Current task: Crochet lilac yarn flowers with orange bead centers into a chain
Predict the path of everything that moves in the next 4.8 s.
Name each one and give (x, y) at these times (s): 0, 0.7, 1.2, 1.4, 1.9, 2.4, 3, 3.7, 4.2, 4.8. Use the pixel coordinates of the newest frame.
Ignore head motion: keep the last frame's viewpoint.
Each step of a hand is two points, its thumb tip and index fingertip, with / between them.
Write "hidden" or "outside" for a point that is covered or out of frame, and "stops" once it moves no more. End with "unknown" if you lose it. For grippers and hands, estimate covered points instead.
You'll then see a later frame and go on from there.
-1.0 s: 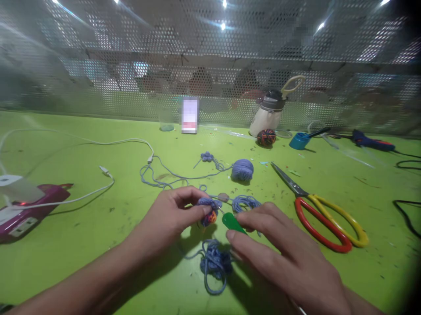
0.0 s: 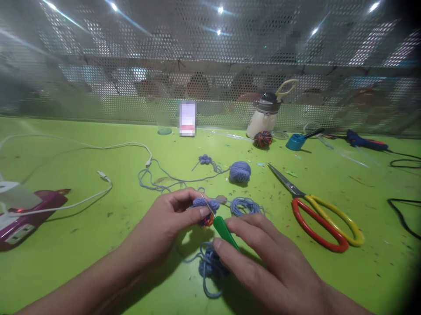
lilac crochet flower with orange center: (207, 211) (205, 209) (202, 205) (215, 222) (221, 232) (219, 236) stops
green-handled crochet hook: (226, 234) (222, 241) (245, 210) (254, 198) (245, 212) (242, 215) (242, 213) stops
left hand: (215, 210)/(210, 208) (216, 209)/(206, 206) (213, 203)/(205, 205) (224, 218)/(219, 216) (225, 222)/(220, 225) (224, 220)/(220, 228) (221, 218)/(217, 228) (222, 223)/(218, 231) stops
right hand: (237, 256)/(218, 245) (229, 260)/(214, 256) unknown

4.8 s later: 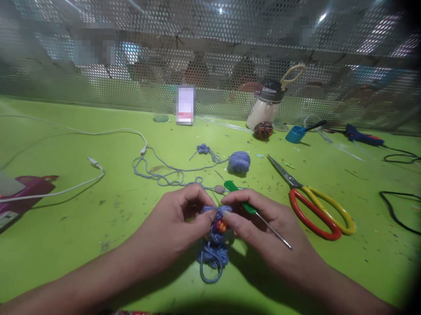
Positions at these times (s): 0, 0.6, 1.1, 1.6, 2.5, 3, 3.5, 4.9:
lilac crochet flower with orange center: (218, 224) (220, 227) (219, 227) (219, 227) (219, 226) (218, 226) (213, 215) (212, 215)
green-handled crochet hook: (242, 199) (240, 205) (241, 205) (240, 204) (241, 202) (241, 204) (257, 221) (270, 242)
right hand: (223, 215)/(221, 211) (226, 215)/(226, 224) (226, 216)/(223, 222) (225, 214)/(222, 220) (226, 213)/(222, 216) (227, 215)/(222, 217) (253, 211)/(239, 224) (244, 229)/(249, 261)

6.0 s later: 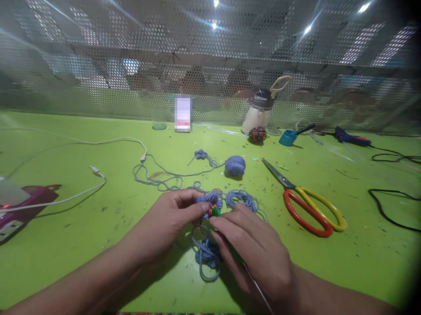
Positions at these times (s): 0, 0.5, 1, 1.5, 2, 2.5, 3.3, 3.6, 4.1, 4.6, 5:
lilac crochet flower with orange center: (210, 206) (204, 207) (188, 187) (181, 177) (189, 189) (189, 190) (202, 225) (205, 222) (204, 213) (205, 226) (210, 234)
green-handled crochet hook: (227, 236) (211, 239) (181, 200) (181, 187) (193, 201) (188, 211) (181, 277) (195, 268) (196, 259) (191, 280) (192, 287)
left hand: (217, 208)/(213, 210) (205, 205)/(203, 208) (185, 184)/(186, 183) (177, 176)/(175, 174) (187, 186)/(181, 187) (189, 191)/(182, 193) (202, 227)/(202, 230) (206, 223)/(211, 224) (205, 214)/(209, 215) (204, 225)/(208, 227) (209, 233)/(218, 236)
right hand: (218, 238)/(208, 228) (238, 206)/(227, 194) (221, 229)/(206, 226) (203, 266)/(209, 246) (216, 238)/(219, 245) (220, 171)/(222, 178) (206, 187)/(207, 197) (225, 219)/(224, 226) (233, 208)/(234, 218) (236, 202)/(234, 212) (224, 198)/(226, 207)

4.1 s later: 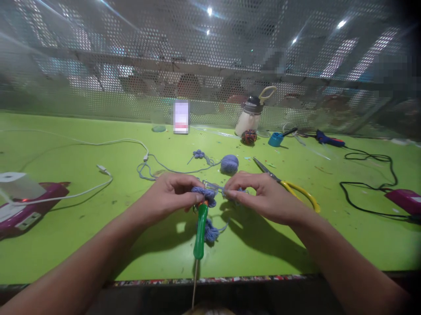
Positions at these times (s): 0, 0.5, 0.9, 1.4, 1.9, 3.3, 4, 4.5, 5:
lilac crochet flower with orange center: (205, 197) (207, 206) (211, 211) (207, 204) (208, 203) (202, 185) (204, 192) (204, 189) (204, 188)
green-handled crochet hook: (201, 231) (198, 243) (199, 247) (191, 240) (191, 233) (237, 211) (255, 189) (250, 207) (228, 199)
left hand: (207, 198)/(209, 199) (206, 205)/(209, 207) (210, 210)/(217, 212) (207, 206)/(211, 202) (207, 201)/(211, 197) (207, 185)/(209, 188) (207, 192)/(209, 196) (207, 188)/(208, 191) (206, 186)/(208, 191)
right hand: (228, 194)/(229, 202) (230, 186)/(229, 195) (221, 184)/(223, 192) (221, 184)/(221, 192) (219, 187)/(220, 195) (229, 210)/(216, 201) (245, 191)/(237, 186) (239, 207)/(226, 198) (217, 202)/(234, 230)

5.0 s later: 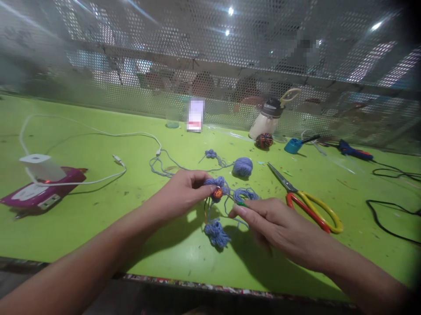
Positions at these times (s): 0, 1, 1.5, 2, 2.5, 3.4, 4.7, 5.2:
lilac crochet flower with orange center: (218, 190) (217, 193) (219, 192) (220, 197) (224, 231) (223, 198) (222, 194) (218, 193)
green-handled crochet hook: (245, 205) (234, 206) (238, 224) (227, 230) (218, 275) (227, 234) (241, 216) (235, 212)
left hand: (221, 189)/(222, 194) (222, 196)/(218, 199) (222, 195)/(223, 199) (222, 203)/(222, 199) (228, 234)/(230, 237) (226, 203)/(229, 197) (227, 196)/(228, 195) (225, 191)/(221, 191)
right hand: (233, 207)/(249, 239) (225, 206)/(237, 229) (225, 192)/(224, 219) (244, 192)/(241, 201) (216, 185)/(214, 197) (272, 188)/(267, 175) (237, 218)/(227, 208) (232, 214)/(224, 208)

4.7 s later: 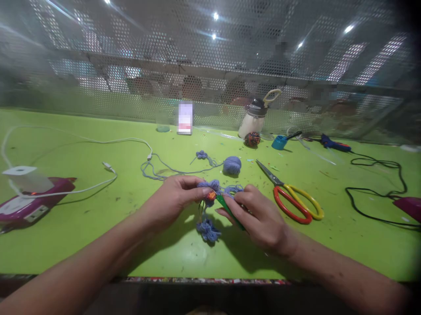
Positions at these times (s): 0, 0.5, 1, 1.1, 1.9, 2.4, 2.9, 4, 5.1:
lilac crochet flower with orange center: (210, 192) (206, 190) (205, 183) (209, 186) (212, 193) (213, 197) (213, 196) (211, 206) (208, 211)
green-handled crochet hook: (229, 210) (223, 207) (232, 192) (237, 193) (259, 205) (262, 210) (253, 231) (257, 210) (305, 150)
left hand: (214, 193)/(216, 192) (213, 189)/(209, 189) (210, 181)/(212, 182) (213, 184)/(215, 185) (214, 191)/(216, 194) (216, 196)/(218, 197) (215, 194)/(214, 198) (213, 205)/(216, 204) (211, 208)/(210, 210)
right hand: (226, 213)/(215, 204) (220, 209)/(213, 204) (226, 185)/(220, 194) (227, 186)/(223, 198) (247, 202)/(247, 213) (252, 207)/(250, 219) (246, 225)/(238, 222) (248, 206)/(238, 206) (295, 145)/(285, 151)

